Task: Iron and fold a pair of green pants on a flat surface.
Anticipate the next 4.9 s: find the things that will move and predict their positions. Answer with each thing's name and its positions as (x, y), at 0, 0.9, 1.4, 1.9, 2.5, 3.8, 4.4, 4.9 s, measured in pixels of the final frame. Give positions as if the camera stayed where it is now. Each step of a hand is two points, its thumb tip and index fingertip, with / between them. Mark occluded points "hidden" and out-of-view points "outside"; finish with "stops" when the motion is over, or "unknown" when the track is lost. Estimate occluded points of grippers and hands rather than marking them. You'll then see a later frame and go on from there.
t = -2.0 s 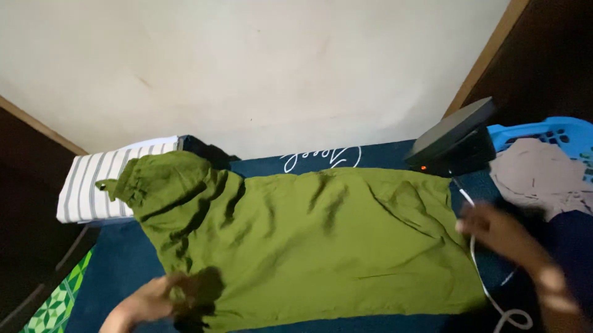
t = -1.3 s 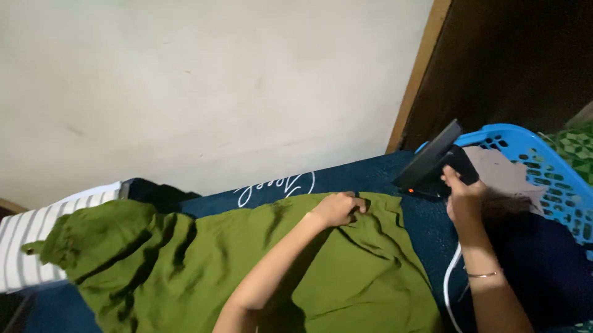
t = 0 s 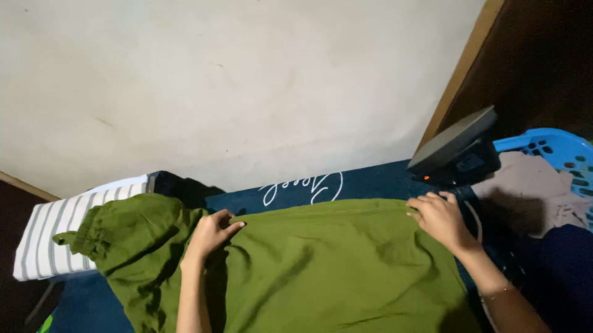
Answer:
green pants: (283, 268) (324, 264) (290, 265) (256, 268) (258, 262) stops
black clothes iron: (456, 153) (456, 153) (456, 153) (456, 153) (456, 153) (456, 153) (435, 149) (365, 224)
left hand: (241, 223)/(230, 218) (136, 284)/(129, 283) outside outside (62, 225)/(55, 225) outside (247, 239)/(245, 229) (216, 232)/(208, 217)

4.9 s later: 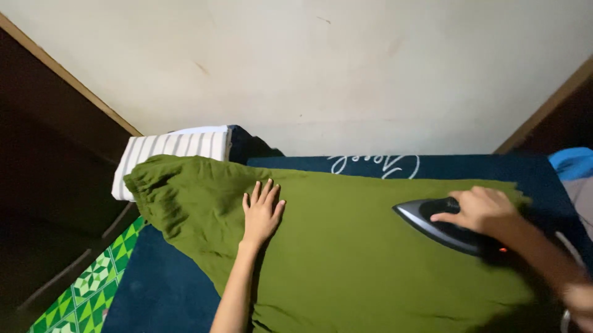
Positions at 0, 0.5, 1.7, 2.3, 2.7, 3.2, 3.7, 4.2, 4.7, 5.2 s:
green pants: (324, 245) (324, 245) (324, 245) (328, 255) (334, 240) (314, 210) (325, 221) (329, 227) (335, 224) (323, 238)
black clothes iron: (449, 227) (313, 203) (374, 229) (303, 236) (453, 253) (304, 257) (232, 251) (334, 296) (263, 231) (366, 231)
left hand: (282, 202)/(276, 186) (258, 197)/(256, 181) (168, 216)/(147, 215) (178, 227)/(169, 229) (168, 232)/(136, 221) (173, 235)/(155, 215) (172, 232)/(158, 213) (172, 230)/(156, 212) (174, 228)/(161, 219) (261, 218)/(259, 202)
right hand: (436, 215)/(459, 199) (289, 203)/(310, 190) (359, 225)/(374, 215) (281, 233)/(299, 215) (446, 242)/(461, 238) (280, 254)/(300, 236) (201, 248)/(217, 231) (332, 302)/(341, 273) (237, 234)/(249, 217) (345, 232)/(360, 219)

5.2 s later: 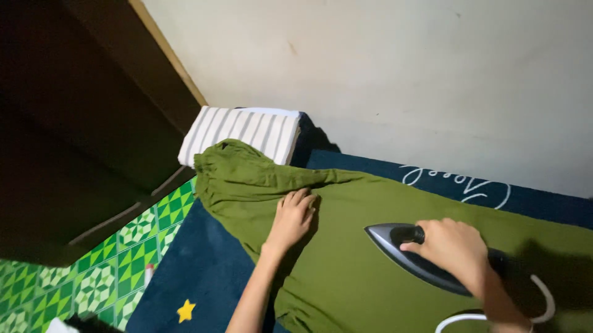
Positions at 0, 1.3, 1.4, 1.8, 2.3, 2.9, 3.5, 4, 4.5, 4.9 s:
green pants: (357, 245) (357, 245) (357, 245) (357, 245) (361, 273) (365, 275) (390, 279) (380, 192) (385, 230) (384, 248)
black clothes iron: (426, 256) outside outside outside outside outside stops
left hand: (309, 209)/(310, 193) (307, 207)/(304, 183) (306, 207)/(302, 186) (301, 177)/(306, 153) (260, 204)/(266, 192) (264, 213)/(266, 195) (240, 214)/(235, 191) (125, 122)/(133, 112) (148, 249)/(155, 243) (160, 257)/(166, 243)
right hand: (401, 250)/(419, 240) outside outside outside outside outside (591, 261)/(588, 248) unknown

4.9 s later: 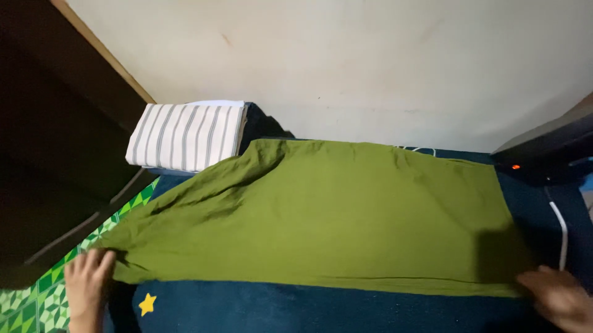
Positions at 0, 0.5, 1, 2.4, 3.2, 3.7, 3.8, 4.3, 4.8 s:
green pants: (329, 217) (306, 209) (306, 209) (306, 209) (303, 214) (293, 211) (287, 209) (287, 209) (289, 218)
black clothes iron: (547, 148) (547, 148) (471, 160) (391, 214) (370, 204) (314, 167) (307, 179) (291, 170) (253, 201)
left hand: (108, 268)/(113, 252) (165, 242)/(164, 224) (218, 227)/(207, 210) (186, 223)/(188, 221) (244, 142)/(247, 139) (240, 142)/(241, 129) (238, 150)/(237, 129) (145, 208)/(111, 208) (134, 228)/(113, 221)
right hand: (553, 297)/(544, 280) (561, 150)/(558, 150) (463, 174)/(470, 178) (377, 204)/(403, 210) (343, 197)/(365, 192) (289, 163)/(308, 155) (282, 177)/(304, 168) (268, 164)/(287, 154) (234, 207)/(248, 191)

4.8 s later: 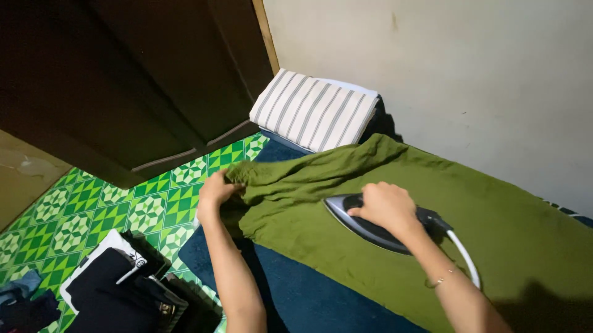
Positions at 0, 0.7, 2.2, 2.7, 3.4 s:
green pants: (389, 245) (415, 253) stops
black clothes iron: (380, 222) (376, 222) outside outside outside
left hand: (241, 186)/(226, 172) (310, 162)/(304, 152) (387, 224)/(386, 196) (376, 212)/(372, 191) (368, 168)/(360, 152)
right hand: (350, 215)/(369, 203) (359, 211)/(380, 208) outside outside outside

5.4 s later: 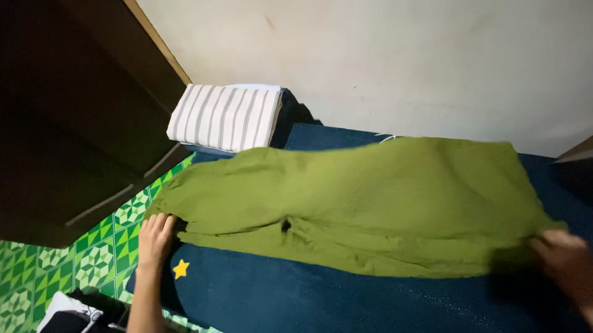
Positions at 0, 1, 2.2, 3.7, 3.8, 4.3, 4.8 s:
green pants: (357, 208) (340, 230) (340, 215) (399, 207) (406, 213) (419, 222) (427, 222)
left hand: (170, 225)/(173, 216) (264, 272)/(269, 257) (148, 228)/(127, 241) (382, 265)/(410, 180) (370, 289)/(396, 212) (316, 277)/(337, 238) (348, 302)/(348, 251)
right hand: (568, 252)/(562, 242) (563, 296)/(540, 277) (482, 212)/(498, 209) (476, 166)/(406, 165) (482, 175)/(428, 168) (517, 209)/(526, 167) (534, 228)/(551, 199)

